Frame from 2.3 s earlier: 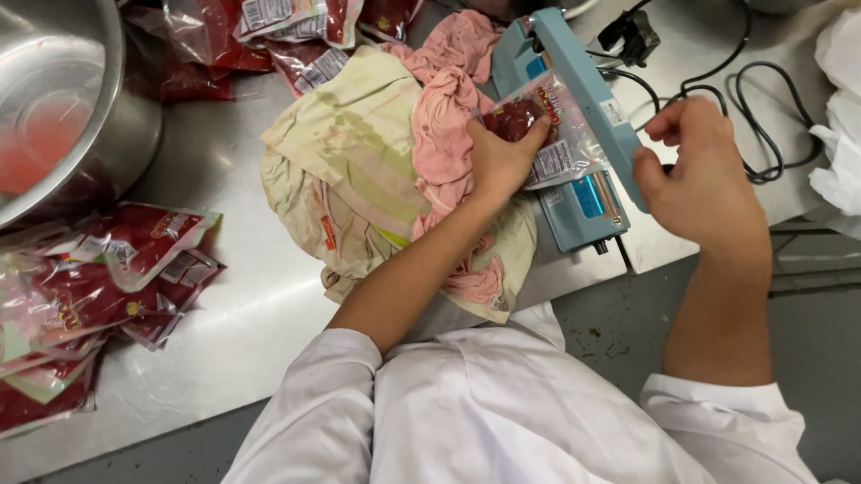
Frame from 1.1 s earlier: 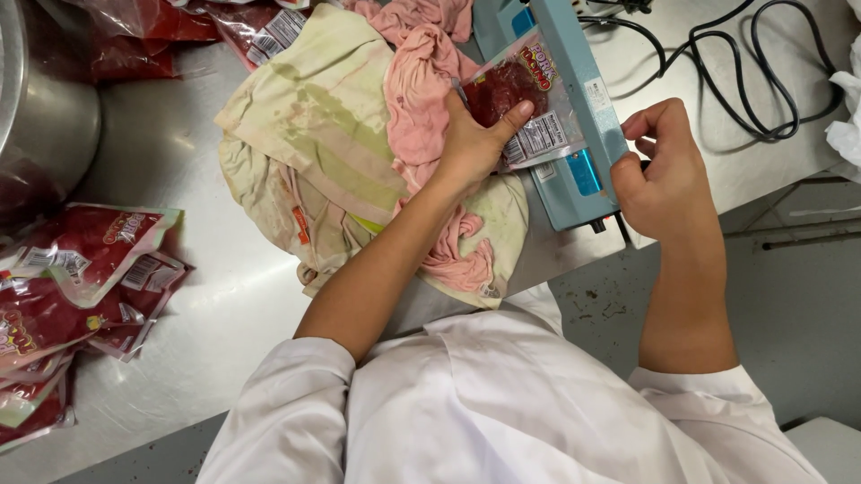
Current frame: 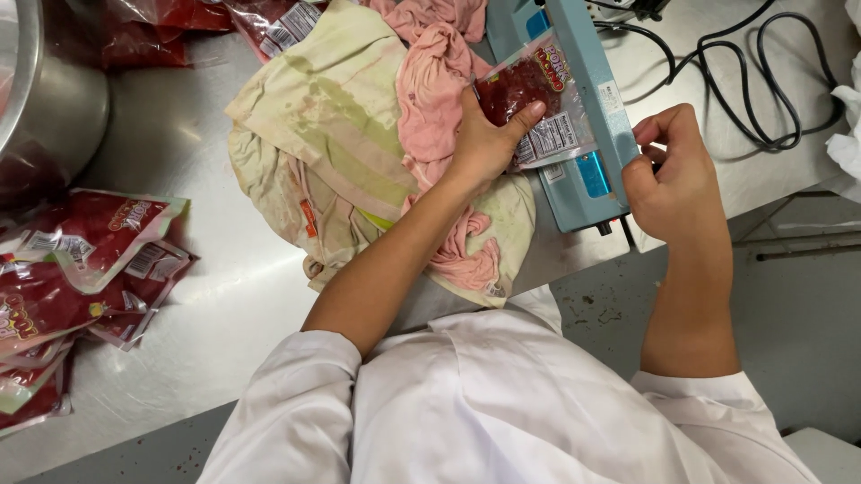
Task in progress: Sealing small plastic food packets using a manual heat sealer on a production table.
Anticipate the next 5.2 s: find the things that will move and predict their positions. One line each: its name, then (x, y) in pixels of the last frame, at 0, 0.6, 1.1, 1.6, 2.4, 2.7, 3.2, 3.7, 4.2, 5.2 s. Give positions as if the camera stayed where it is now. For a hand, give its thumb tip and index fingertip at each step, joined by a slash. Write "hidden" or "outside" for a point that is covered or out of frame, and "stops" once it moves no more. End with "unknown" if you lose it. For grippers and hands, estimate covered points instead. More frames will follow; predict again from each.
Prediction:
red pork tocino packet: (537, 102) (542, 99) (533, 102) (534, 102) (540, 99) (542, 97) (440, 146) (362, 164) (367, 164) (367, 150)
blue heat sealer arm with black knob: (601, 95) (614, 77) (596, 95) (598, 96) (610, 82) (618, 68) (613, 79) stops
left hand: (539, 104)/(496, 83) (531, 100)/(495, 86) (506, 85)/(508, 89) (488, 80)/(502, 82) (532, 95)/(519, 80) (532, 89)/(525, 83) (434, 141)/(428, 127) (331, 158)/(329, 150) (345, 157)/(348, 150) (364, 138)/(345, 89)
right hand: (647, 165)/(646, 144) (682, 130)/(684, 106) (646, 166)/(644, 146) (648, 166)/(644, 146) (675, 148)/(662, 125) (679, 98)/(676, 88) (526, 132)/(540, 88) (407, 149)/(415, 157) (409, 150)/(418, 158) (390, 149)/(401, 156)

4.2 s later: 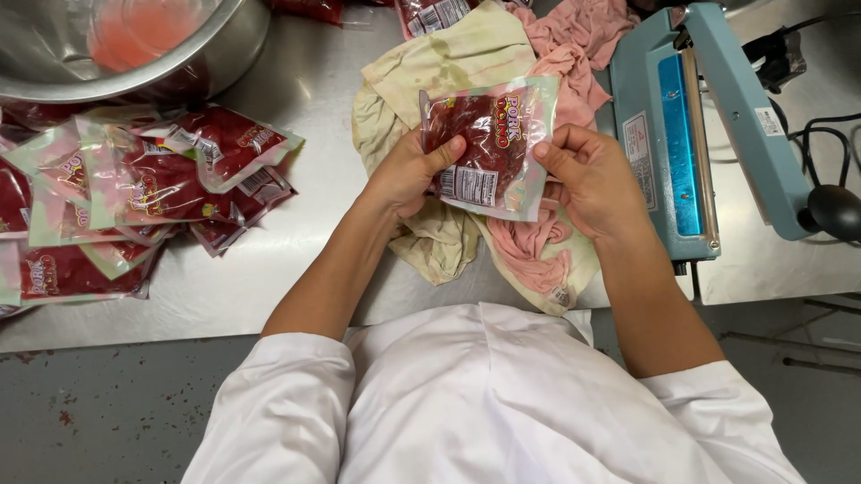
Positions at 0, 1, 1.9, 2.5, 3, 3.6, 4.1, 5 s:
red pork tocino packet: (490, 145) (476, 138) (468, 113) (489, 130) (492, 134) (497, 150) (500, 157) (505, 150)
left hand: (475, 133)/(473, 129) (481, 125)/(476, 79) (465, 123)/(431, 106) (495, 172)/(478, 140) (503, 175)/(489, 145) (518, 176)/(496, 160) (498, 152)/(490, 151) (512, 189)/(492, 162)
right hand: (534, 142)/(538, 151) (495, 143)/(506, 152) (502, 84)/(499, 87) (494, 154)/(497, 125) (494, 171)/(496, 144) (501, 161)/(499, 153) (504, 178)/(500, 156) (516, 169)/(517, 150)

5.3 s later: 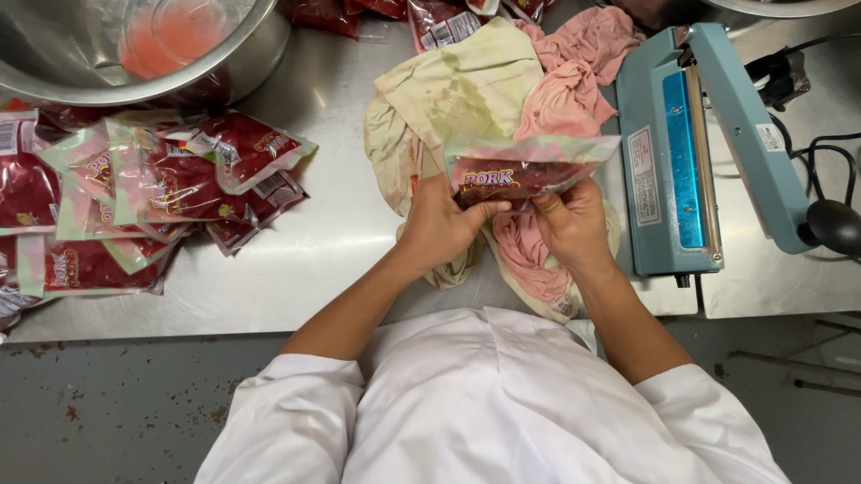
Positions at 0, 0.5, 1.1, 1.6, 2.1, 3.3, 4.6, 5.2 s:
red pork tocino packet: (522, 171) (521, 176) (529, 183) (529, 187) (525, 187) (500, 154) (483, 131) outside
left hand: (514, 205)/(499, 189) (498, 219)/(486, 199) (512, 198)/(491, 213) (507, 200)/(496, 211) (512, 205)/(505, 186) (496, 165)/(496, 123) (486, 169)/(498, 134) outside
right hand: (531, 189)/(530, 172) (527, 199)/(526, 170) (533, 183)/(534, 161) (538, 183)/(532, 161) (532, 184)/(529, 162) (509, 200)/(505, 192) (578, 190)/(567, 174) (569, 196)/(558, 190)

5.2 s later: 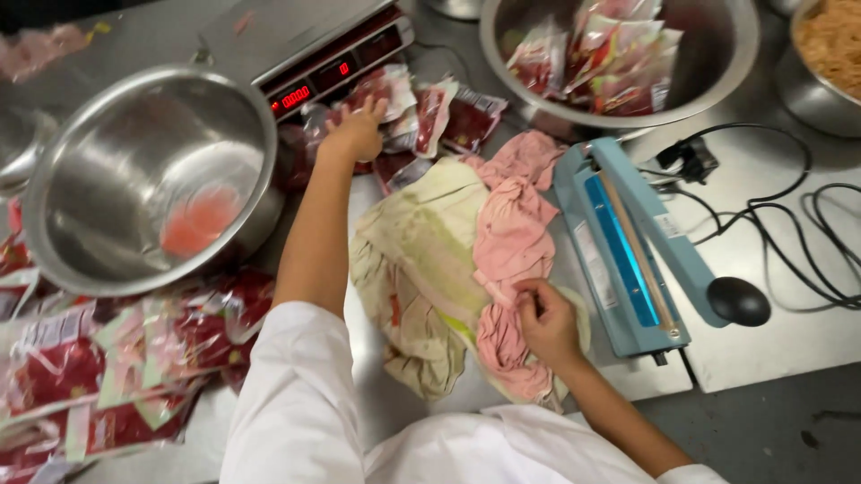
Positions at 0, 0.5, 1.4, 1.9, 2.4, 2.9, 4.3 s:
red pork tocino packet: (538, 60) (549, 65) (499, 62) (454, 254) (446, 261) (440, 266) (452, 262)
left hand: (370, 128)/(387, 98) (547, 16)/outside (487, 56)/(488, 51) (437, 274)/(430, 277) (410, 244)/(409, 243) (396, 255)/(406, 258) (448, 315)/(434, 276)
right hand: (527, 295)/(517, 290) (526, 298)/(515, 290) (535, 281)/(529, 267) (463, 242)/(467, 232) (479, 258)/(473, 258) (449, 282)/(462, 235) (458, 314)/(459, 272)

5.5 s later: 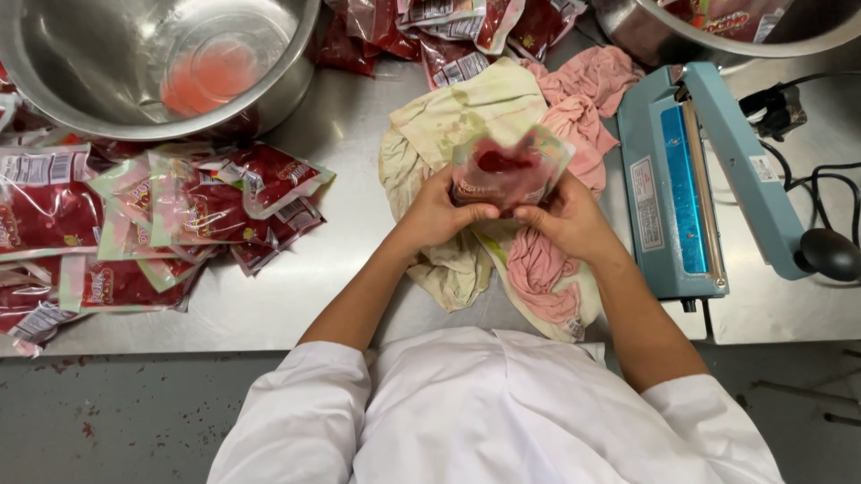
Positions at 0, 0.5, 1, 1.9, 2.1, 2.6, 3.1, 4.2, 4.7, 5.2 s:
red pork tocino packet: (509, 173) (512, 177) (512, 176) (500, 177) (500, 175) (500, 183) (498, 184) stops
left hand: (500, 212)/(490, 174) (515, 204)/(504, 169) (516, 206)/(505, 175) (505, 195)/(490, 178) (500, 195)/(485, 178) (499, 202)/(484, 184) (487, 213)/(474, 195) (481, 220)/(471, 194) (486, 216)/(474, 199) (463, 181)/(465, 168)
right hand: (517, 209)/(523, 164) (510, 197)/(516, 178) (512, 196)/(516, 185) (504, 201)/(510, 189) (506, 203)/(508, 185) (500, 212)/(504, 183) (502, 220)/(506, 189) (492, 217)/(493, 185) (498, 207)/(500, 186) (539, 190)/(542, 179)

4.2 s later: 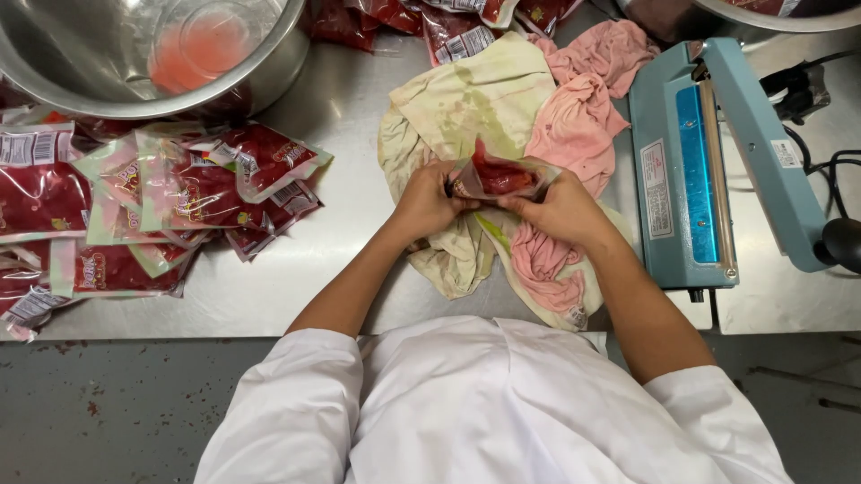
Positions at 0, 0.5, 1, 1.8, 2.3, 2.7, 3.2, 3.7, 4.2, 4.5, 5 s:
red pork tocino packet: (502, 177) (502, 178) (505, 176) (497, 182) (496, 181) (498, 187) (498, 175) (475, 176) (452, 190) (462, 186) (479, 185)
long pink cloth: (564, 181) (564, 181) (564, 181) (564, 181) (564, 181) (564, 181) (565, 198) (526, 188) (511, 236) (519, 233) (539, 221)
left hand: (484, 207)/(474, 180) (489, 203)/(477, 185) (466, 166)/(469, 153) (438, 170)/(447, 183) (460, 165)/(456, 178) (455, 170)/(452, 185) (445, 152)/(448, 173) (448, 152)/(449, 155) (445, 165)/(450, 173) stops
right hand: (495, 205)/(497, 171) (502, 194)/(504, 172) (546, 177)/(548, 165) (549, 173)/(549, 181) (539, 170)/(540, 174) (537, 174)/(536, 178) (583, 118)/(595, 95) (540, 113)/(556, 58) (460, 195)/(460, 169) (512, 183)/(494, 156) (508, 212)/(503, 95)

